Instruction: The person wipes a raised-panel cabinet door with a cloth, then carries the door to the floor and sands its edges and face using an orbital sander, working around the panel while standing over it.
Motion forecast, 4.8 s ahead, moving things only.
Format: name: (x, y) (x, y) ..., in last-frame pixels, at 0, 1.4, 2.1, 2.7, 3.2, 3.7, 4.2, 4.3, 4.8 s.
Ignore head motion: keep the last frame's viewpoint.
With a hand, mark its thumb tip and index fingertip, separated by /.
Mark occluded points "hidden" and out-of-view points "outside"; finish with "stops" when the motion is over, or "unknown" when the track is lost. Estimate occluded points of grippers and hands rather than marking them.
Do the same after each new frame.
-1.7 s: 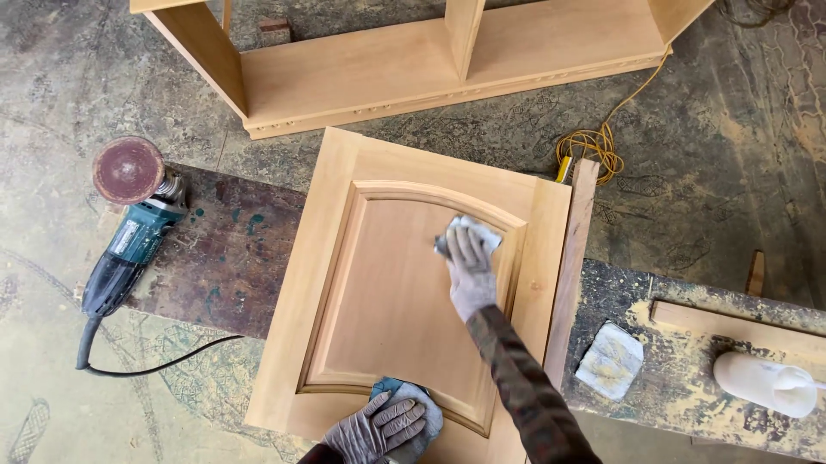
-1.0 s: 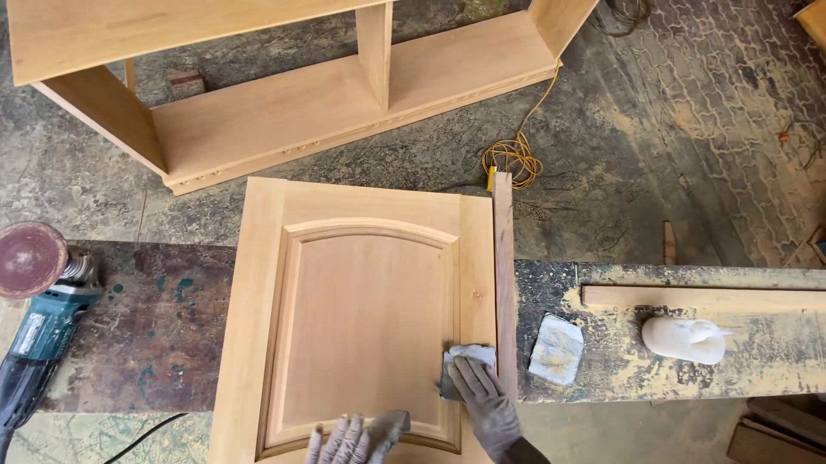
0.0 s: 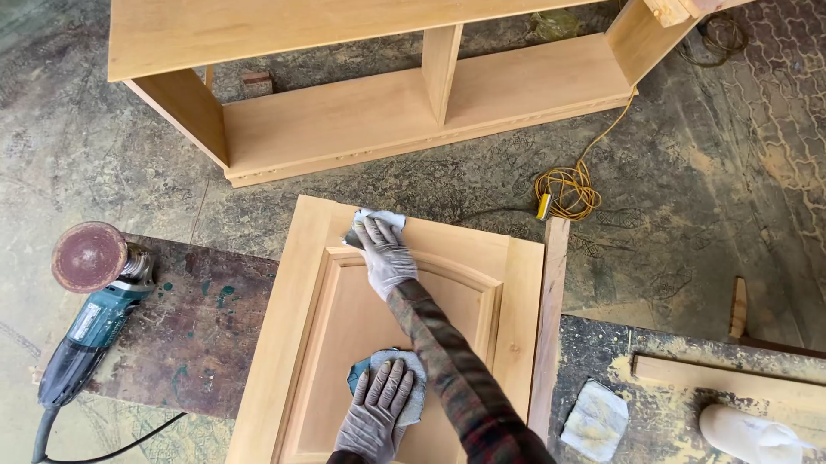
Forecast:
small folded white-backed sanding cloth: (376, 227) (378, 226) (369, 223) (401, 227) (332, 233) (308, 297) (295, 316) (308, 270) (499, 434)
larger blue-grey sanding cloth: (391, 384) (395, 388) (414, 385) (406, 385) (412, 400) (386, 423) outside outside (226, 415)
left hand: (409, 424)/(408, 375) (425, 419)/(424, 372) (441, 423)/(443, 378) (433, 427)/(433, 375) (440, 439)/(443, 391) (412, 456)/(422, 412) outside outside (248, 431)/(235, 398)
right hand: (374, 253)/(373, 225) (374, 252)/(367, 227) (375, 257)/(365, 229) (403, 255)/(399, 231) (340, 255)/(327, 233) (329, 321)/(309, 306) (315, 340)/(298, 324) (312, 301)/(302, 278) (490, 462)/(475, 427)

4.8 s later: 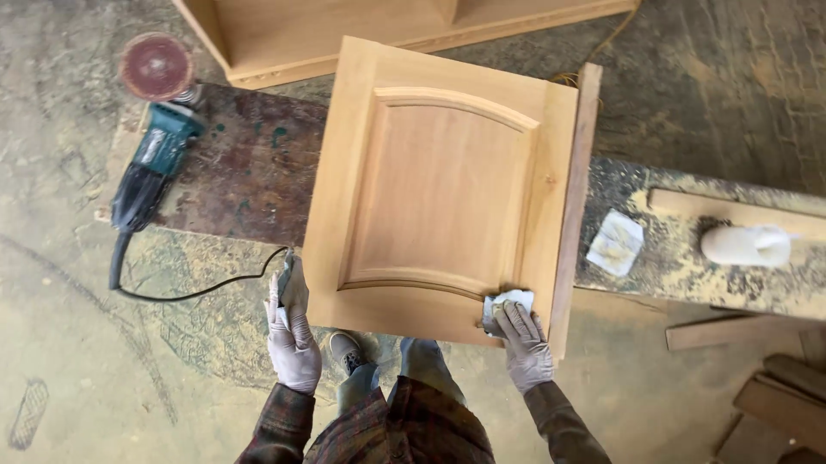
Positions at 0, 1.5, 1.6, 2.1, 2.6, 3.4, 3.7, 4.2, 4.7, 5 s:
pale square raised-panel cabinet door: (443, 196) (443, 196) (443, 196) (443, 196) (443, 196) (443, 196) (443, 196) (443, 196) (443, 196) (562, 387)
small folded white-backed sanding cloth: (507, 311) (588, 403) stops
larger blue-grey sanding cloth: (285, 286) (577, 395) stops
left hand: (297, 306)/(279, 279) (306, 258)/(311, 244) (245, 283)/(262, 266) (7, 231)/(70, 214) (15, 57)/(71, 64) (300, 9)/(319, 34) (424, 122)/(423, 134) (487, 236)/(476, 230) (522, 275)/(510, 263) (533, 287)/(516, 278)
right hand: (495, 336)/(485, 307) (348, 275)/(359, 235) (304, 262)/(323, 220) (367, 197)/(400, 178) (464, 191)/(483, 203) (499, 354)/(510, 363) (452, 434)/(458, 446) outside outside outside

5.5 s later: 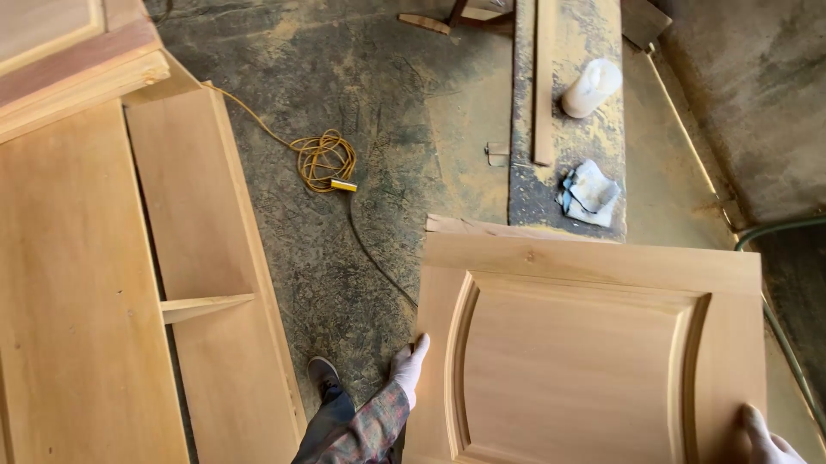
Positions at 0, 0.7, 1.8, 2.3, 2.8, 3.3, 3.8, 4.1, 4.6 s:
pale square raised-panel cabinet door: (574, 374) (116, 365) outside (15, 418) outside stops
left hand: (426, 338)/(427, 344) (197, 387)/(215, 386) outside outside outside outside (281, 132)/(307, 126) (214, 165)/(229, 163) (169, 84)/(175, 87)
right hand: (726, 394)/(729, 408) (367, 186)/(387, 189) (103, 257)/(125, 242) (89, 286)/(106, 262) (8, 368)/outside (246, 152)/(256, 154) (327, 133)/(326, 139) (411, 106)/(405, 117) (394, 56)/(397, 71)

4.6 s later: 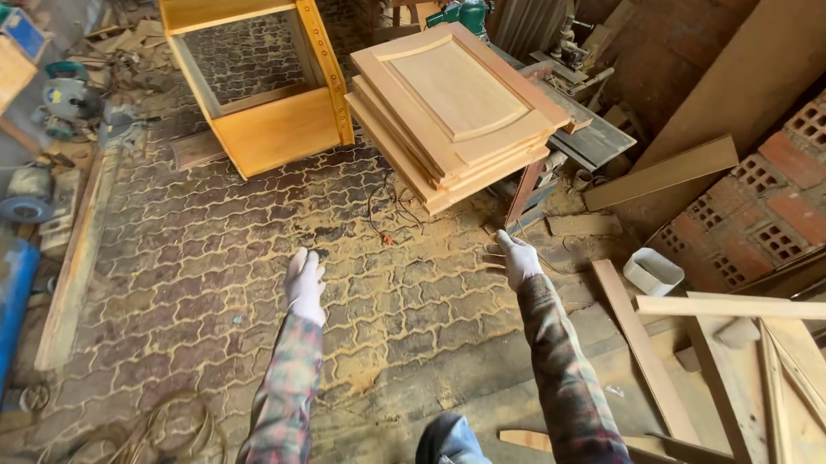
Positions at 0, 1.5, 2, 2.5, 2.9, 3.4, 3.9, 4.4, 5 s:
long raised-panel door with reddish frame: (456, 90) (425, 11) (512, 22) (566, 209) (576, 450) outside outside outside outside
right hand: (503, 232)/(495, 237) (471, 129)/(467, 143) (506, 153)/(504, 165) (467, 389)/(461, 395) outside outside outside outside outside

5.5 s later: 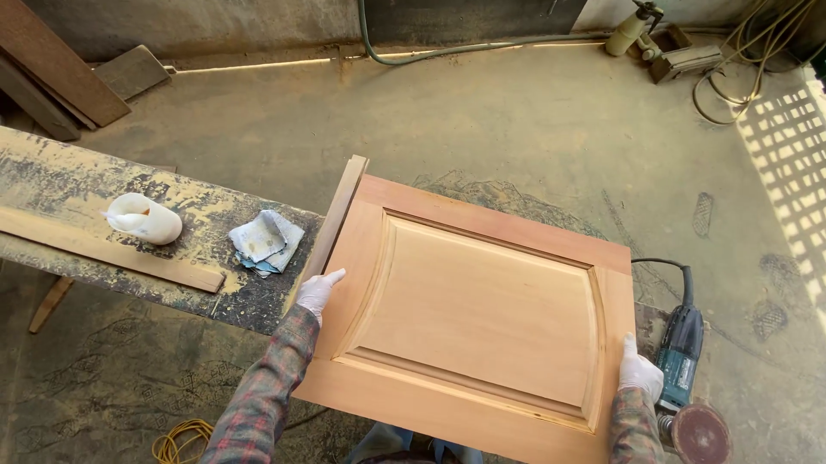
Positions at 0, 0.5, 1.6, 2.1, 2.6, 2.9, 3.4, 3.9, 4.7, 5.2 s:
long raised-panel door with reddish frame: (475, 316) (479, 311) (437, 264) (477, 284) (471, 279) (478, 269) (440, 271) (466, 286) (369, 323) (363, 341)
teal electric disc sander: (676, 371) (676, 371) (676, 371) (676, 371) (676, 371) (676, 371) (676, 371) (676, 371) (676, 371) (576, 389)
left hand: (341, 272)/(331, 277) (353, 279)/(326, 280) (345, 385)/(357, 387) (388, 363)/(393, 358) (385, 351)/(391, 347) (392, 314)/(395, 317) (357, 352)/(359, 353) (367, 370)/(366, 364) (363, 418)/(367, 410) outside
right hand: (625, 334)/(626, 359) (614, 335)/(629, 351) (564, 411)/(577, 430) (617, 419)/(614, 421) (616, 409)/(614, 408) (612, 397)/(606, 398) (576, 393)/(562, 396) (590, 424)/(572, 424) (636, 336)/(629, 302) (593, 379)/(551, 346)

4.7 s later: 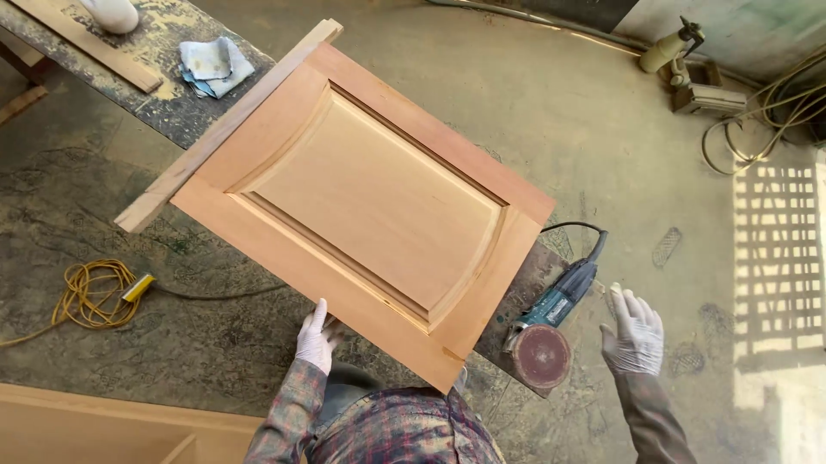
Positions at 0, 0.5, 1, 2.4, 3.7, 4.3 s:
long raised-panel door with reddish frame: (372, 209) (352, 229) stops
teal electric disc sander: (554, 307) (542, 330) (521, 376) (676, 350) (638, 266) (514, 282)
left hand: (324, 305)/(329, 303) (341, 379)/(348, 365) outside/(517, 409) (732, 401)/(711, 348) (715, 305)/(676, 269) (572, 305)/(533, 290)
right hand: (605, 332)/(615, 297) (550, 352)/(525, 309) (550, 424)/(527, 398) (725, 414)/(672, 393) (700, 334)/(642, 324) (558, 344)/(553, 333)

